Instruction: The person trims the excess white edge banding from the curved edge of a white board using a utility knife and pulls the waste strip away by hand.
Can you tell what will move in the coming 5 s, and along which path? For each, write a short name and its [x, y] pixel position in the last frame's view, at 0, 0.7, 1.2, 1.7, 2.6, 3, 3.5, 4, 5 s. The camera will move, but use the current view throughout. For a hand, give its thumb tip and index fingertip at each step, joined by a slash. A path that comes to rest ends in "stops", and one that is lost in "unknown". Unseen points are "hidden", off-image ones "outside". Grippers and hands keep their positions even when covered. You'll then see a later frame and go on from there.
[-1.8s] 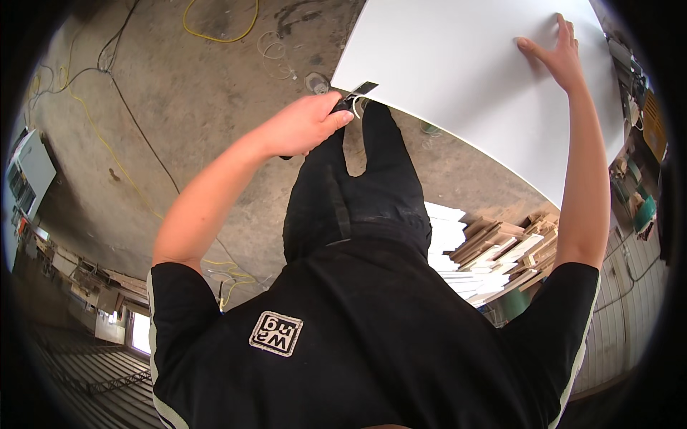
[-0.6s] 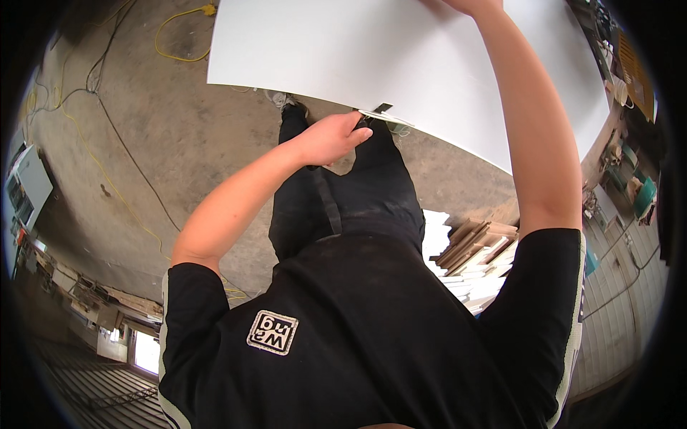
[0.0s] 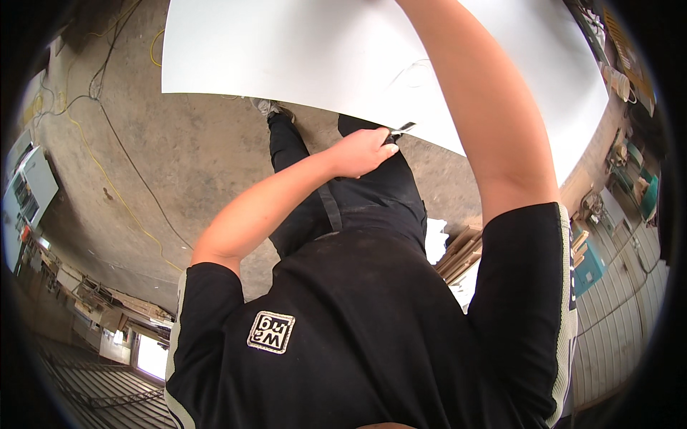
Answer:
black utility knife: [390, 137] [395, 135] [417, 144] [462, 163] [504, 179] [505, 179] [516, 182] [530, 189] [536, 194]
curled white edge banding strip: [406, 91] [404, 93] [394, 134] [477, 173] [515, 189] [515, 188] [530, 184] [544, 185] [549, 172]
left hand: [395, 148]/[381, 150] [400, 147]/[387, 152] [424, 154]/[409, 155] [466, 172]/[454, 169] [508, 185]/[501, 185] [510, 185]/[501, 185] [519, 189]/[512, 190] [532, 193]/[526, 191] [543, 197]/[538, 199]
right hand: outside [505, 73]/[542, 34] [500, 68]/[536, 28] [499, 68]/[535, 28] [541, 103]/[559, 57] unknown

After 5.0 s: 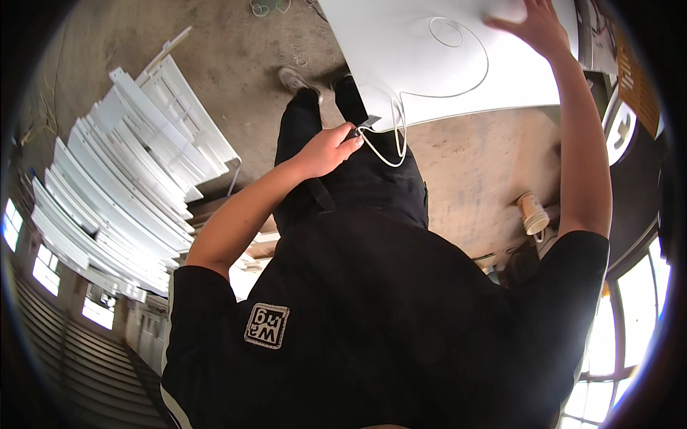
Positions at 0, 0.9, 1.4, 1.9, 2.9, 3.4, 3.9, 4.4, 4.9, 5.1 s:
black utility knife: [353, 133] [412, 124] [467, 115] [512, 106] [507, 109] [515, 103] [540, 102] [557, 108] [546, 121] [550, 114]
curled white edge banding strip: [399, 116] [453, 123] [509, 116] [540, 120] [550, 116] [545, 110] [572, 111] [588, 116] [572, 115] [576, 114]
left hand: [361, 143]/[351, 146] [424, 130]/[418, 135] [479, 119]/[470, 125] [523, 109]/[514, 114] [514, 115]/[505, 124] [523, 111]/[515, 112] [548, 108]/[541, 108] [567, 109]/[560, 116] [548, 112]/[548, 109] [558, 113]/[552, 111]
right hand: [493, 29]/outside [490, 23]/outside [486, 26]/outside [487, 29]/outside [540, 50]/outside [543, 47]/outside [542, 48]/outside [535, 45]/outside [525, 51]/outside [530, 56]/[525, 9]

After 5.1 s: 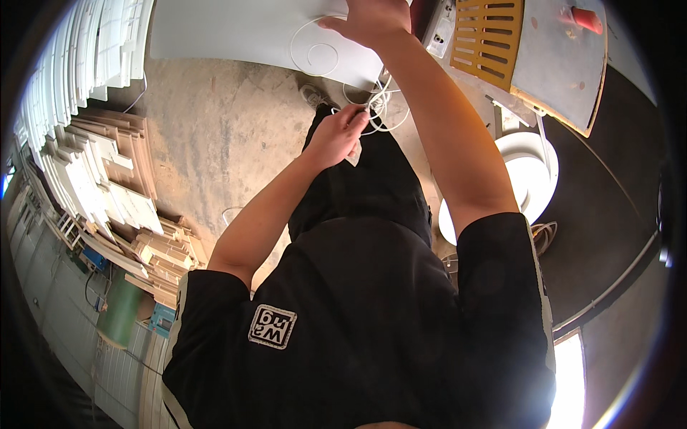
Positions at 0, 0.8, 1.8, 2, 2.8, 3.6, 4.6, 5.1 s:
black utility knife: [359, 115] [358, 117] [344, 113] [310, 133] [325, 91] [146, 141] hidden hidden
curled white edge banding strip: [380, 107] [386, 108] [374, 104] [310, 60] [310, 60] hidden hidden hidden
left hand: [367, 114]/[370, 117] [366, 110]/[364, 129] [350, 106]/[348, 125] [314, 129]/[316, 139] [325, 100]/[318, 95] [142, 134]/[150, 137] unknown

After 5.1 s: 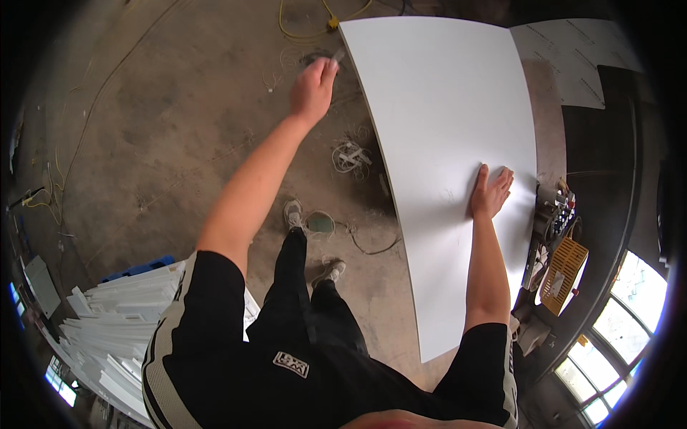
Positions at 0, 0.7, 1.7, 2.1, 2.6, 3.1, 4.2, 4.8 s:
black utility knife: [328, 64] [321, 26] [272, 26] [321, 21] [330, 19] [336, 25] [340, 53] [294, 55]
left hand: [335, 66]/[332, 72] [337, 23]/[326, 29] [344, 9]/[323, 17] [347, 15]/[330, 21] [346, 15]/[327, 20] [347, 24]/[349, 18] [354, 51]/[361, 46] [348, 27]/[351, 23]

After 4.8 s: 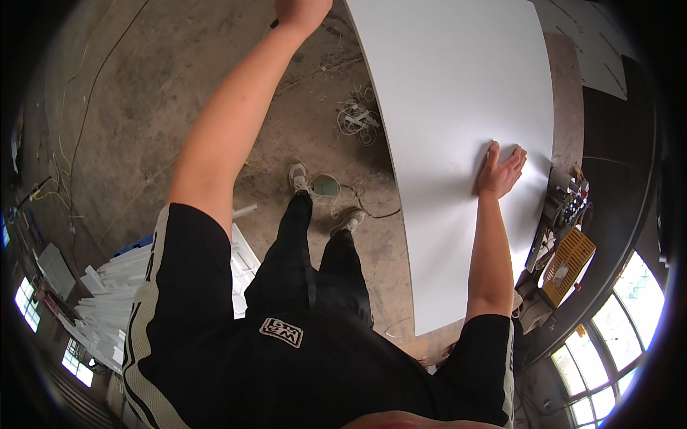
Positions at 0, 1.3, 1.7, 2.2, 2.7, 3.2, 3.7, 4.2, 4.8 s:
black utility knife: [277, 21] [377, 174] [359, 111] [392, 240] [397, 268] [401, 291] [402, 303] [403, 313] [401, 300]
left hand: outside [391, 172]/[403, 172] [371, 110]/[376, 101] [399, 240]/[413, 239] [378, 138]/[383, 131] [407, 289]/[416, 288] [398, 224]/[404, 221] [411, 312]/[417, 312] [409, 299]/[418, 298]
right hand: [494, 143]/[519, 147] [497, 177]/[516, 166] [491, 207]/[512, 192] [487, 238]/[507, 226] [485, 261]/[503, 247] [486, 261]/[503, 248] [487, 259]/[504, 246] stops

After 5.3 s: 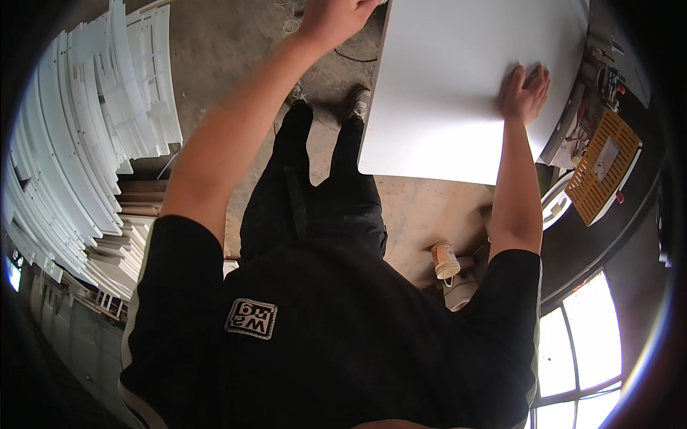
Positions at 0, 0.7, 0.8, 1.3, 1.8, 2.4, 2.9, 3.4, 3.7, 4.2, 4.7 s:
black utility knife: [353, 52] [342, 75] [342, 93] [342, 172] [304, 179] [332, 161] [344, 165] [337, 161] [339, 172] [364, 179] [361, 174]
left hand: [376, 6]/[391, 3] [357, 75]/[367, 68] [371, 2]/outside [358, 175]/[365, 171] [315, 169]/[316, 173] [340, 155]/[340, 149] [359, 167]/[366, 165] [349, 155]/[357, 150] [353, 164]/[355, 159] [372, 169]/[373, 167] [361, 165]/[363, 163]
right hand: [518, 66]/[542, 66] [519, 67]/[542, 67] [520, 66]/[543, 67] [520, 64]/[542, 65] [420, 51]/[428, 22] [487, 94]/[491, 73] [504, 97]/[512, 70] [503, 92]/[512, 65] stops

